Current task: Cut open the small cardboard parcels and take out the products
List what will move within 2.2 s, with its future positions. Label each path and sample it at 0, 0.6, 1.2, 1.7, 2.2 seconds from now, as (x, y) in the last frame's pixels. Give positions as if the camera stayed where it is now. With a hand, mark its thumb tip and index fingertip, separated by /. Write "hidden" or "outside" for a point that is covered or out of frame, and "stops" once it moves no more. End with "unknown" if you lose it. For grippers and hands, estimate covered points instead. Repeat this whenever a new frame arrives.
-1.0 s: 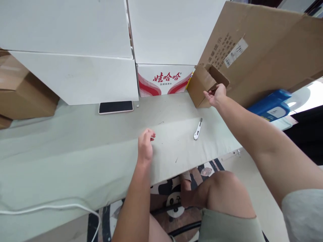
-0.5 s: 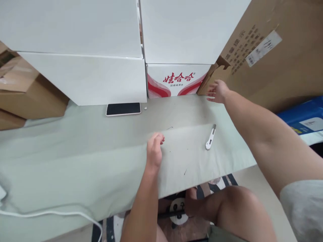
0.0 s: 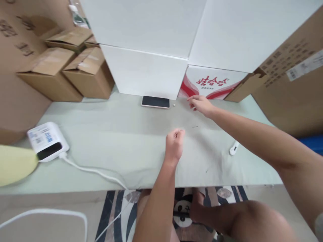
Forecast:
narrow brown cardboard parcel: (91, 74) (87, 75) (130, 115) (199, 136) (213, 145)
left hand: (182, 129)/(175, 139) (141, 132)/(131, 146) (86, 148)/(96, 159) (180, 133)/(173, 117) (199, 146)/(187, 128)
right hand: (188, 102)/(187, 102) (81, 89)/(79, 76) (148, 125)/(147, 113) (231, 145)/(224, 140) (254, 152)/(241, 140)

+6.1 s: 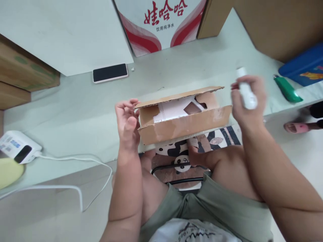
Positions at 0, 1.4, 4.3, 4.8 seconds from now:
narrow brown cardboard parcel: (182, 117) (180, 132) (160, 107) (157, 96)
white Super Meal product box: (179, 110) (170, 128) (224, 13) (217, 18)
left hand: (136, 119)/(132, 108) (128, 131)/(132, 129) outside (107, 92)/(110, 106)

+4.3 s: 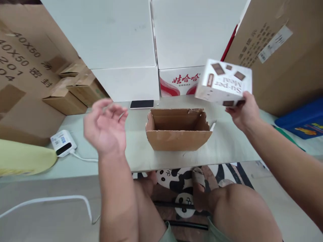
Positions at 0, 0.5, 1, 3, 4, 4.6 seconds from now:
narrow brown cardboard parcel: (179, 130) (178, 125) (178, 131) hidden (216, 78) (216, 78)
left hand: (104, 101)/(114, 99) (145, 116)/(142, 124) (147, 115)/(147, 118) (149, 123)/(141, 129) (126, 130)/(117, 138) (115, 135)/(104, 141)

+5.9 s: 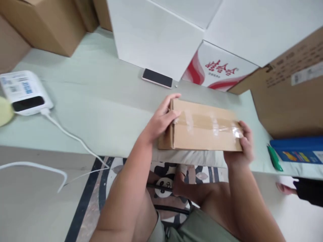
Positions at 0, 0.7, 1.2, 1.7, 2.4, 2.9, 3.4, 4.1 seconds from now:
taped cardboard parcel with green print: (202, 128) (206, 131) (218, 134) (225, 143) (220, 141) stops
white utility knife: hidden hidden hidden (294, 137) outside (298, 178) (307, 175) outside
left hand: (181, 111)/(183, 99) (190, 134)/(184, 111) (201, 134)/(189, 121) (204, 140)/(196, 129) (204, 144)/(197, 127) (206, 144)/(199, 127) stops
right hand: (234, 144)/(241, 120) (250, 135)/(234, 120) (227, 134)/(227, 131) (285, 139)/(314, 126) (302, 172)/(301, 163) (258, 161)/(261, 163) (264, 156)/(265, 160) (278, 158)/(284, 162)

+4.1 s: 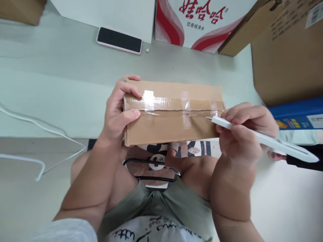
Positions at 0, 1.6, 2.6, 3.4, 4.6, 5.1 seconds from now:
taped cardboard parcel with green print: (173, 113) (173, 112) (177, 136) (179, 139) (199, 125) (208, 127)
light blue product box: hidden hidden (177, 130) (178, 131) (200, 133) (168, 118)
white utility knife: (265, 139) (279, 129) hidden (213, 109) stops
left hand: (143, 118)/(139, 99) (144, 117)/(133, 94) (141, 129)/(153, 119) (121, 127)/(149, 128) (151, 85)/(149, 104) (182, 110)/(150, 100)
right hand: (227, 126)/(230, 130) (257, 120)/(262, 120) unknown

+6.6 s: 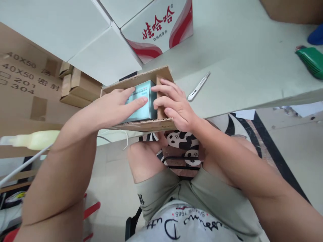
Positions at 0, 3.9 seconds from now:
taped cardboard parcel with green print: (139, 101) (154, 64)
light blue product box: (141, 101) (276, 32)
left hand: (147, 100)/(138, 94) (126, 92)/(133, 97)
right hand: (163, 111)/(152, 109) (273, 85)/(268, 67)

